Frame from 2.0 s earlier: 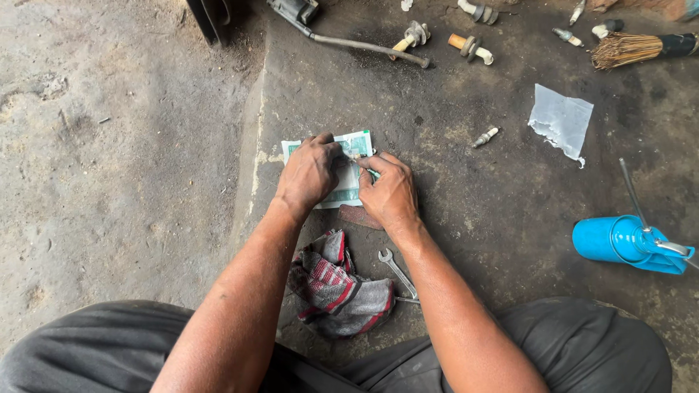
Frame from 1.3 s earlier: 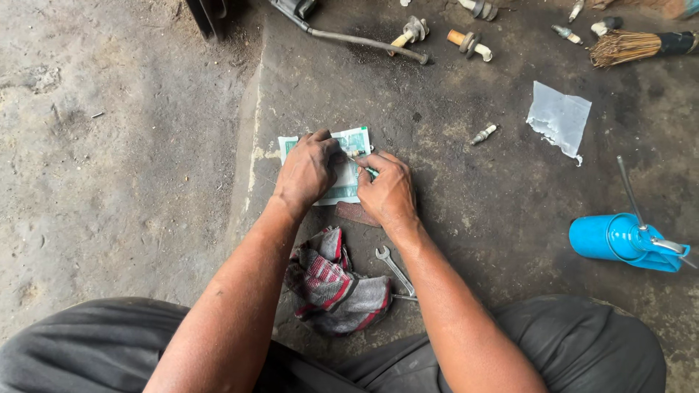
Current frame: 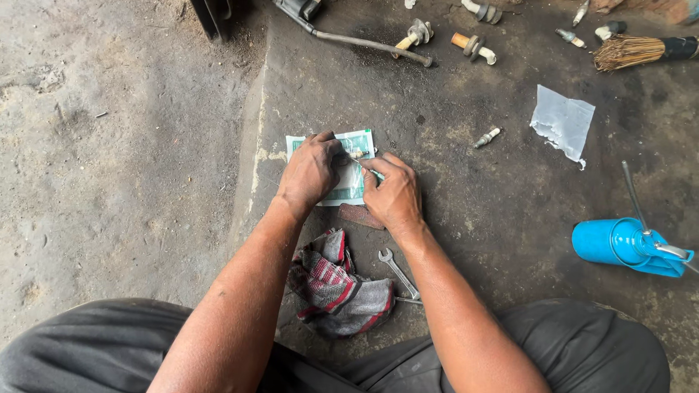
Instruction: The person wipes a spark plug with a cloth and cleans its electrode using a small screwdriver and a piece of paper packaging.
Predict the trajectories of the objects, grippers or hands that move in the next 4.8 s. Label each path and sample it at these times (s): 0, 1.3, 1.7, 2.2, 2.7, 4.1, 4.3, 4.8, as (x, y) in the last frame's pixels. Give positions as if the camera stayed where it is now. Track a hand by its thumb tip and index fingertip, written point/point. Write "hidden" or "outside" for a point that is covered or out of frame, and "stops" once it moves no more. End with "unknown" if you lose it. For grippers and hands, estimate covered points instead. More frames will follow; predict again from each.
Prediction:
spark plug with white ceramic insulator: (353, 154) (349, 154) (366, 144) (388, 131) (402, 117) (330, 108) (340, 104) (367, 111)
small green-handled screwdriver: (374, 172) hidden hidden hidden (383, 162) (383, 162) (381, 163) (433, 98)
grey cloth with red stripes: (339, 287) (420, 199) (410, 191) (406, 179) (355, 101) (230, 197) stops
white and green paper packaging: (335, 169) (306, 171) stops
left hand: (337, 162)/(341, 155) (335, 114)/(336, 108) (409, 157)/(421, 125) (379, 109)/(368, 68) (373, 117)/(363, 82) (305, 88)/(318, 63) (323, 90)/(336, 59) (352, 107)/(361, 96)
right hand: (367, 171)/(365, 164) (435, 177)/(416, 153) (409, 138)/(400, 132) (416, 115)/(401, 137) (437, 102)/(428, 143) (349, 227)/(360, 200) (380, 175)/(388, 155) (430, 105)/(434, 90)

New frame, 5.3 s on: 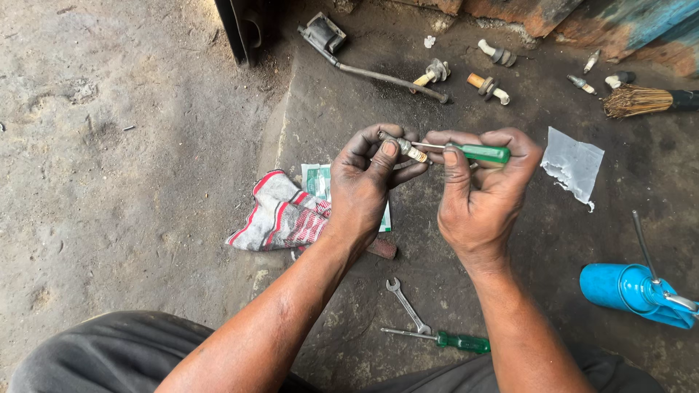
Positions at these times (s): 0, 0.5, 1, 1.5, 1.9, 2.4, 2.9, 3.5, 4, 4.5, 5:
small green-handled screwdriver: (464, 151) (498, 166) (475, 168) (464, 169) (496, 174) (488, 153) (486, 151) (479, 149) (480, 154) (464, 158) (483, 152)
right hand: (451, 151)/(484, 146) (475, 159)/(515, 152) (460, 157)/(492, 156) (442, 161)/(473, 157) (462, 168)/(498, 172) (476, 144)/(500, 146) (475, 140)/(494, 145) (469, 137)/(487, 137) (468, 143)/(488, 141) (447, 149)/(472, 141) (476, 142)/(489, 146)

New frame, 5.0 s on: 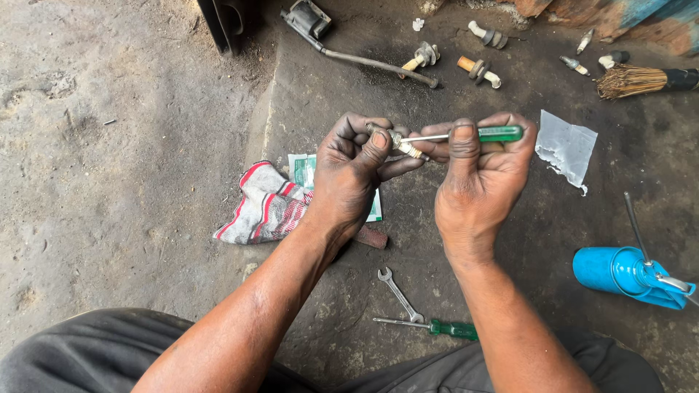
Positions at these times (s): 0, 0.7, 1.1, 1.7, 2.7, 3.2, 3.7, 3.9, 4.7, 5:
spark plug with white ceramic insulator: (400, 143) (398, 144) (394, 151) (363, 151) (356, 183) stops
small green-handled screwdriver: (467, 135) (463, 136) (453, 134) (378, 159) (395, 171) (390, 169) stops
left hand: (382, 130)/(386, 127) (376, 129)/(380, 130) (374, 132)/(378, 132) (364, 143)/(365, 130) (369, 201)/(347, 161) stops
right hand: (462, 126)/(476, 129) (458, 124)/(474, 129) (445, 122)/(461, 116) (371, 165)/(365, 176) (380, 166)/(380, 167) (375, 170)/(385, 162) stops

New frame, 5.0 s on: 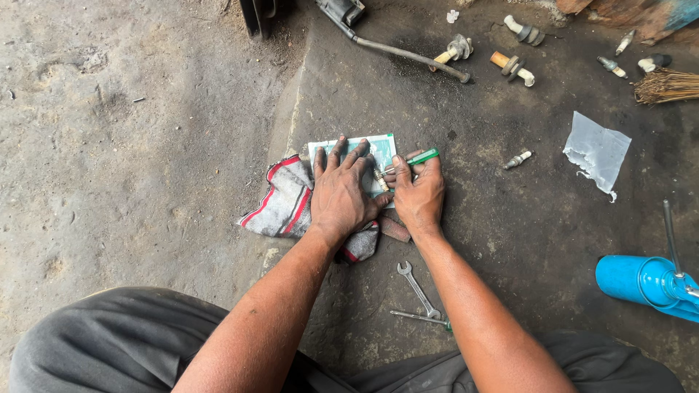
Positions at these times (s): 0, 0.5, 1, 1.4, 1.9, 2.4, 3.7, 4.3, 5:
small green-handled screwdriver: (413, 162) (414, 160) (410, 162) (394, 175) (415, 148) (410, 162) (401, 170) (414, 170) (405, 171)
right hand: (396, 160)/(405, 158) (396, 156)/(407, 157) (392, 162)/(402, 161) (382, 190)/(395, 189) (408, 155)/(395, 158) (397, 166)/(398, 156) (389, 176)/(400, 167) (399, 169)/(412, 163) (392, 175)/(405, 168)

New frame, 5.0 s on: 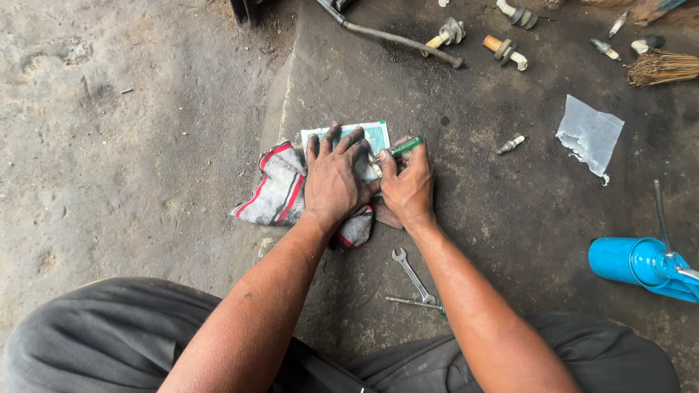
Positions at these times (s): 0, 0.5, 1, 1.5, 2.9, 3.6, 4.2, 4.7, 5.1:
right hand: (385, 155)/(398, 148) (390, 153)/(404, 143) (391, 150)/(402, 142) (395, 145)/(406, 139) (392, 148)/(407, 146) stops

